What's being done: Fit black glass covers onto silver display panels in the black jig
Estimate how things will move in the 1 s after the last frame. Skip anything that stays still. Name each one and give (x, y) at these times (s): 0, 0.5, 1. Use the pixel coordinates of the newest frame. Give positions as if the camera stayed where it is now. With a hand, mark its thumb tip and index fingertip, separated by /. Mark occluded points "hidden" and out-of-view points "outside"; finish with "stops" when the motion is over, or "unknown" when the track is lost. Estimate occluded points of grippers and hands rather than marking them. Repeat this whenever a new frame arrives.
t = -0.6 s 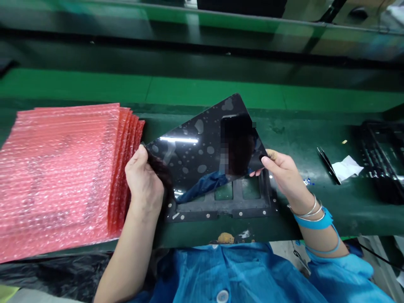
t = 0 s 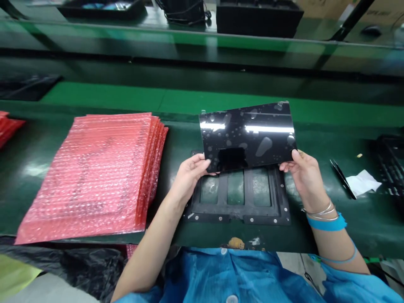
black glass display panel: (247, 137) (239, 138) (229, 101)
left hand: (213, 161)/(209, 162) (213, 168)/(210, 161) (184, 156)/(188, 149)
right hand: (290, 151)/(288, 158) (282, 145)/(283, 151) (257, 102)/(258, 107)

